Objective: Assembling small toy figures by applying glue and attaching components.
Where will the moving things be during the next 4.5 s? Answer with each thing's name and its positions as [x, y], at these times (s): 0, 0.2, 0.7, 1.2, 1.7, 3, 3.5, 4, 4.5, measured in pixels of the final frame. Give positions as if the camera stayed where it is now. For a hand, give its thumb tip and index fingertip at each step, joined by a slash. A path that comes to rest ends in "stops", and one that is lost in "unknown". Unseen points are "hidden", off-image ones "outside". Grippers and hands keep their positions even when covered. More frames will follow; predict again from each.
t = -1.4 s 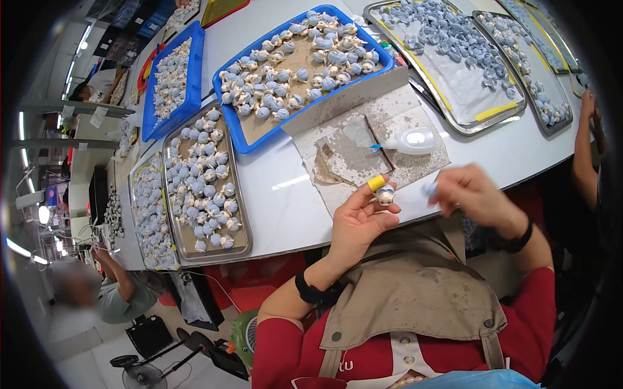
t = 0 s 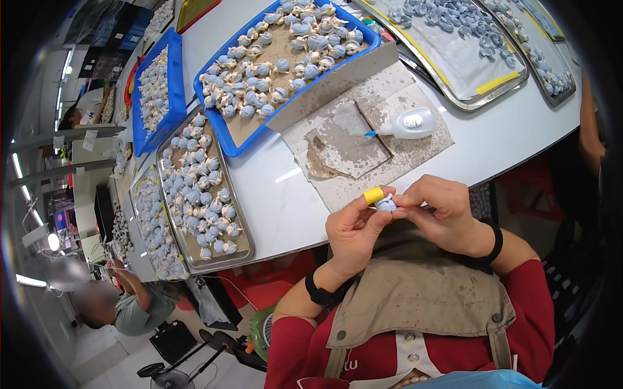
small toy figure: [385, 202] [383, 199] [387, 211] [403, 224] [229, 220] hidden hidden hidden hidden
light blue toy hair piece: [387, 206] [386, 203] [389, 214] [403, 227] [230, 221] hidden hidden hidden hidden
white glue bottle with blue nozzle: [411, 124] [411, 124] [411, 124] [411, 124] [411, 124] [440, 171] [429, 204] [431, 198] [401, 133]
left hand: [385, 215]/[383, 186] [385, 212]/[381, 182] [383, 223]/[383, 193] [406, 237]/[412, 207] [240, 217]/[229, 212] [380, 203]/[372, 176] [382, 204]/[375, 180] [379, 202]/[373, 181] [359, 200]/[364, 184]
right hand: [400, 211]/[404, 203] [397, 209]/[403, 202] [397, 212]/[400, 180] [409, 239]/[393, 206] [404, 189]/[390, 162] [440, 178]/[446, 155] [419, 210]/[439, 187] [424, 203]/[440, 184] [412, 139]/[418, 122]

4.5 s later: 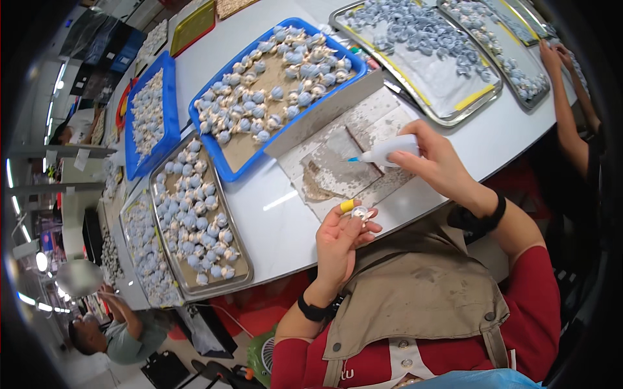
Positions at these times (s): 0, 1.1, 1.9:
small toy figure: [361, 214] [377, 214] [375, 214]
left hand: [357, 217]/[359, 202] [362, 209]/[375, 193] [378, 219]/[377, 198]
right hand: [403, 157]/[407, 141] [385, 228]/[382, 204] [392, 217]/[388, 210]

